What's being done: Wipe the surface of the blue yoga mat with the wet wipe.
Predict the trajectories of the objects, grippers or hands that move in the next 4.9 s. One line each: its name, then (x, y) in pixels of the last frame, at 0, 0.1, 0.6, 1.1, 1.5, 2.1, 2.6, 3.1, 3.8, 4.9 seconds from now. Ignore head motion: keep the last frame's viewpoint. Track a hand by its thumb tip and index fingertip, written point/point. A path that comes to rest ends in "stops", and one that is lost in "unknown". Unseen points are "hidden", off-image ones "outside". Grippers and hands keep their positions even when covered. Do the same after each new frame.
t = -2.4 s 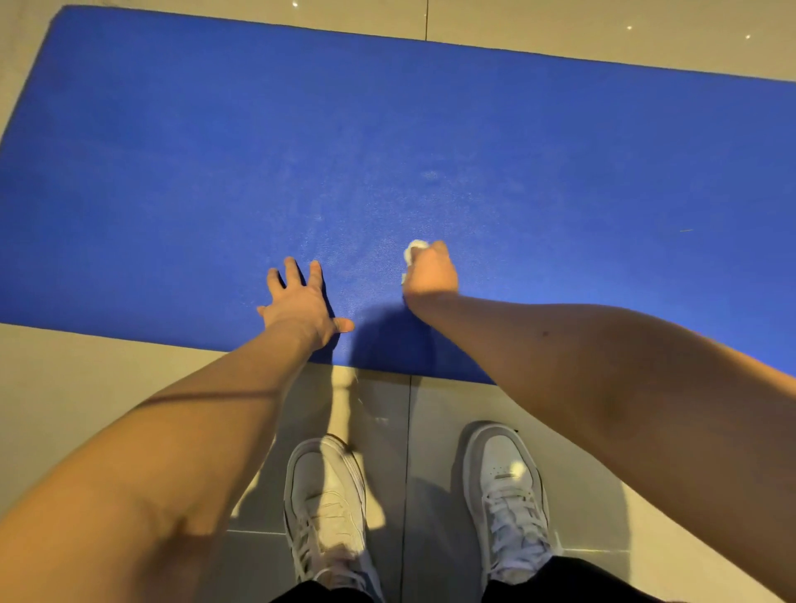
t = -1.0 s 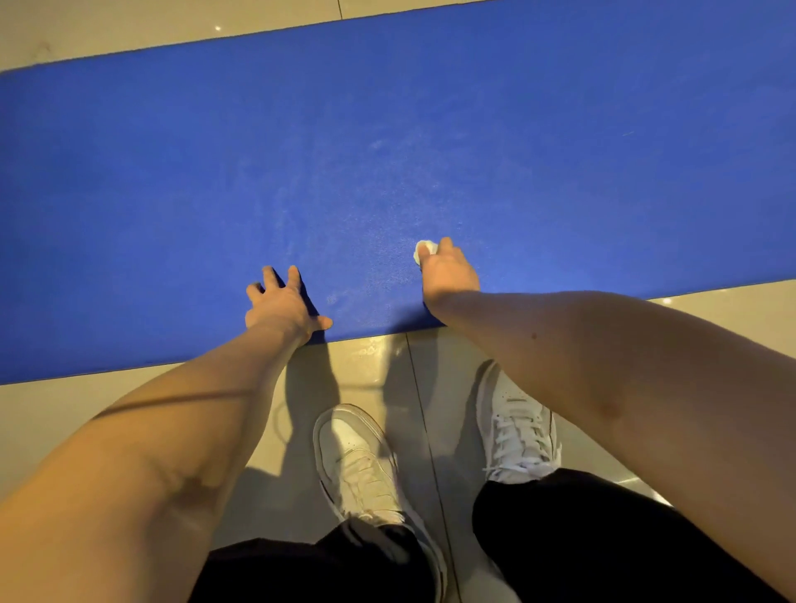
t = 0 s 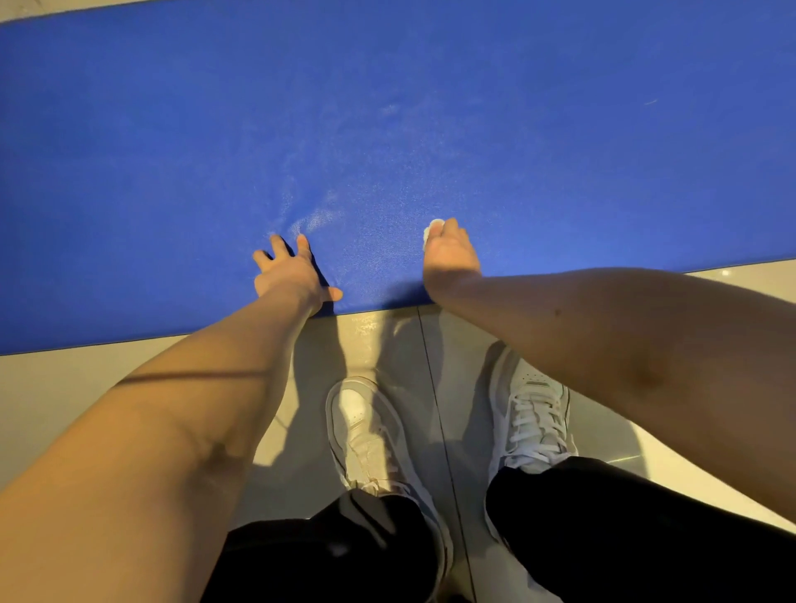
white wet wipe: (433, 230) (388, 259) (415, 277) (463, 269) (381, 279) (395, 298) (358, 297) (404, 264) (315, 282) (367, 251)
left hand: (340, 294)/(299, 234) (341, 295)/(301, 235) (337, 295)/(299, 247) (334, 302)/(301, 258) (332, 305)/(298, 255) (333, 305)/(299, 254) (333, 304)/(298, 254) (381, 292)/(356, 271) (292, 306)/(279, 312) (272, 279)/(266, 278)
right hand: (438, 250)/(426, 240) (411, 270)/(389, 259) (435, 290)/(428, 280) (482, 303)/(469, 283) (410, 299)/(391, 297) (405, 310)/(406, 317) (389, 314)/(374, 311) (410, 256)/(398, 259) (338, 269)/(337, 268) (377, 254)/(378, 254)

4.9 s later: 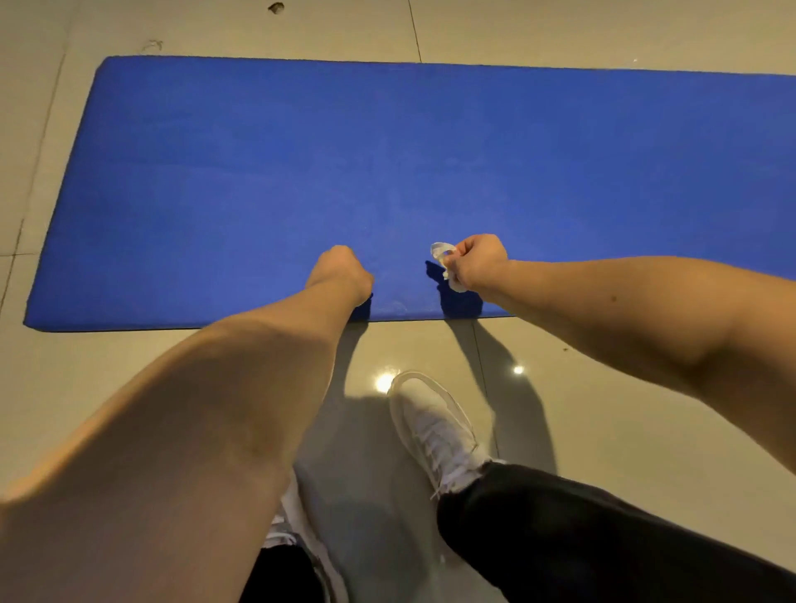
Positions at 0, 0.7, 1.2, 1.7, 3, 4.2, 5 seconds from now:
white wet wipe: (445, 261) (368, 280) (433, 282) (366, 283) (393, 260) (416, 218) (394, 217)
left hand: (358, 278)/(353, 276) (336, 307)/(313, 280) (334, 308)/(311, 268) (335, 308)/(311, 268) (342, 286)/(313, 255) (341, 288)/(311, 252) (333, 263)/(311, 216)
right hand: (451, 265)/(458, 262) (395, 303)/(374, 291) (461, 299)/(445, 292) (387, 298)/(378, 303) (409, 256)/(412, 261) (397, 253)/(404, 234) (368, 253)/(378, 234)

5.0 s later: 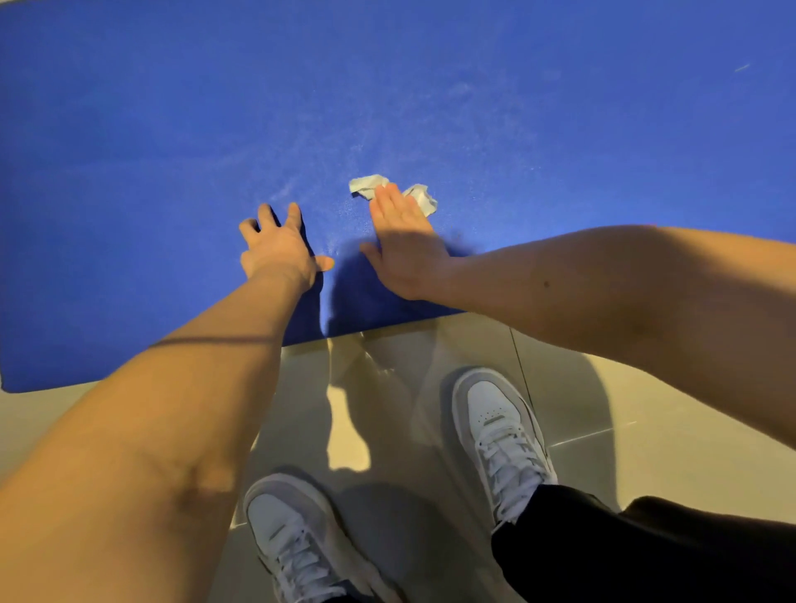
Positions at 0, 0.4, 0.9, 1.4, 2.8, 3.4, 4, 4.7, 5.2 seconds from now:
white wet wipe: (392, 193) (386, 172) (340, 177) (414, 123) (356, 184) (378, 214) (339, 184) (411, 119) (396, 83)
left hand: (327, 262)/(288, 205) (330, 262)/(292, 208) (312, 232)/(275, 190) (307, 234)/(275, 180) (329, 212)/(295, 187) (361, 198)/(353, 211) (315, 198)/(291, 226) (323, 173)/(310, 181) (313, 163)/(256, 116)
right hand: (367, 246)/(375, 216) (373, 223)/(366, 183) (323, 226)/(326, 194) (369, 174)/(386, 127) (363, 172)/(370, 184) (398, 183)/(369, 163) (344, 201)/(335, 205) (422, 115)/(429, 103) (384, 130)/(391, 92)

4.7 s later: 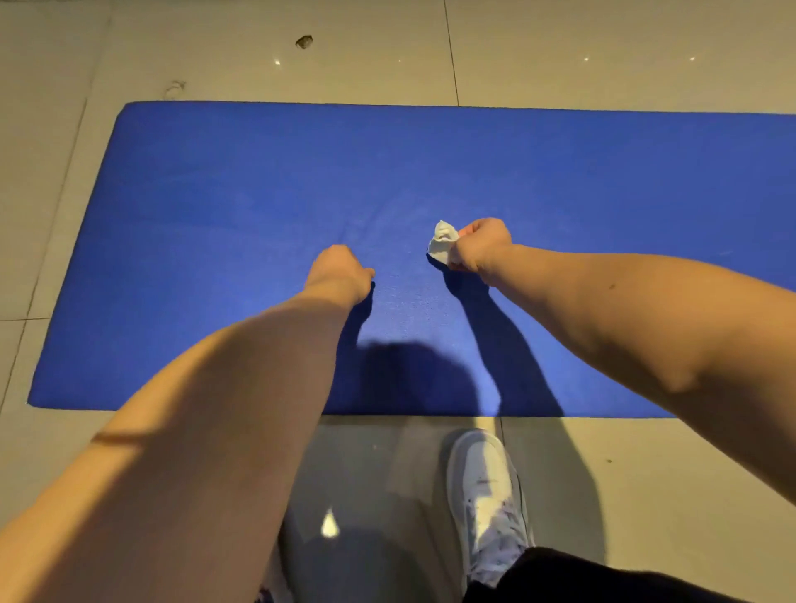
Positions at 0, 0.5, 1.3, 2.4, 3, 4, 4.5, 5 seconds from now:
white wet wipe: (444, 245) (436, 211) (460, 184) (376, 175) (381, 156) (451, 118) (435, 110) (408, 102)
left hand: (363, 271)/(350, 276) (355, 258)/(318, 213) (358, 261)/(319, 207) (355, 235)/(318, 190) stops
right hand: (454, 244)/(461, 238) (420, 244)/(432, 216) (438, 213)/(463, 190) (378, 216)/(377, 194) (376, 195)/(379, 175) (429, 143)/(454, 124) (416, 141)/(435, 114) (383, 129)/(407, 110)

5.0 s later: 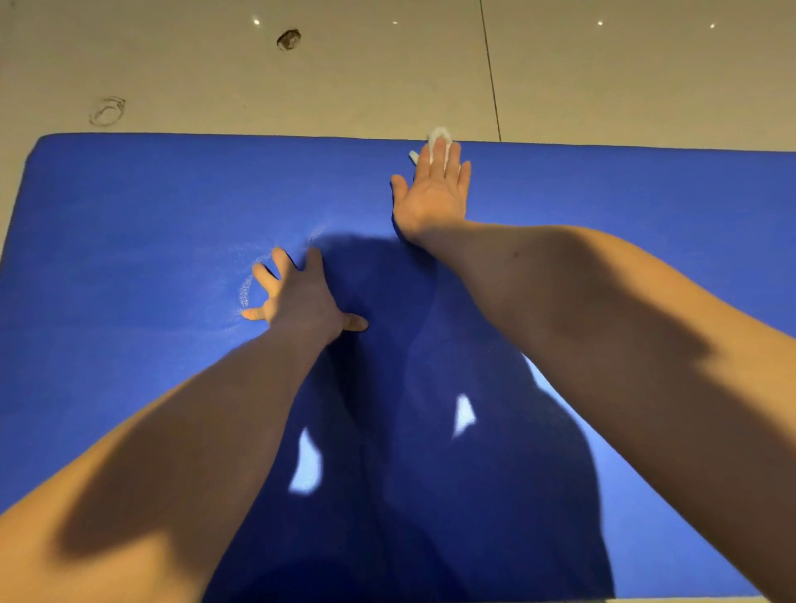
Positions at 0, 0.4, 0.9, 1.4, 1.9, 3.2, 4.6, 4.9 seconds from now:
white wet wipe: (437, 144) (503, 142) (372, 156) (411, 144) (380, 159) (318, 160) (352, 203) (330, 232)
left hand: (368, 330)/(319, 268) (368, 329)/(318, 267) (366, 329)/(316, 266) (366, 328)/(316, 257) (297, 328)/(258, 281) (287, 339)/(229, 279) stops
right hand: (402, 181)/(433, 152) (473, 167)/(510, 144) (351, 197)/(362, 171) (392, 184)/(417, 148) (370, 203)/(386, 167) (293, 209)/(309, 175) (327, 254)/(346, 216) (324, 280)/(333, 242)

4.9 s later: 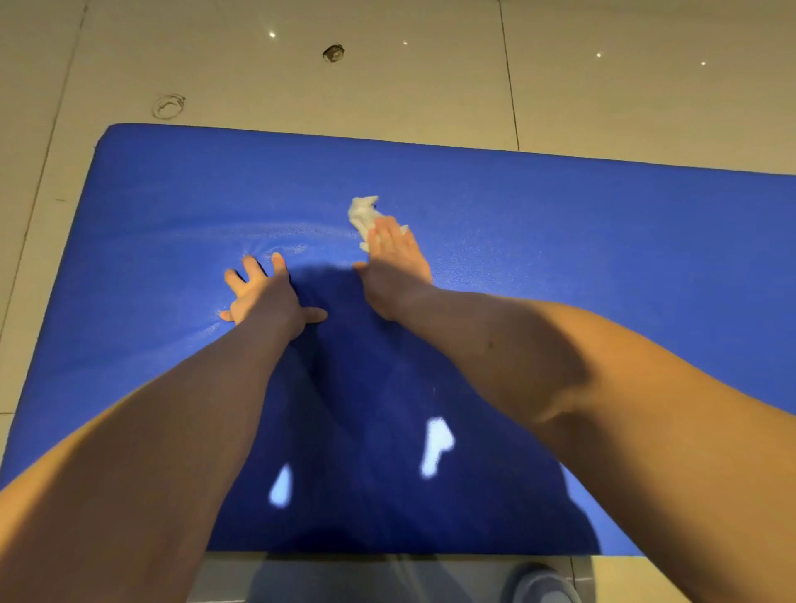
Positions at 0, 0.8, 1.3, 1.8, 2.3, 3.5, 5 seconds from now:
white wet wipe: (369, 220) (383, 237) (342, 259) (443, 257) (345, 298) (420, 322) (403, 388)
left hand: (326, 318)/(278, 259) (326, 317)/(274, 257) (333, 313)/(275, 255) (314, 344)/(276, 299) (333, 398)/(282, 333) (337, 444)/(296, 377) (321, 480)/(284, 422)
right hand: (362, 263)/(370, 230) (377, 285)/(378, 237) (330, 307)/(337, 254) (415, 293)/(446, 267) (340, 340)/(353, 294) (376, 375)/(405, 329) (367, 443)/(398, 390)

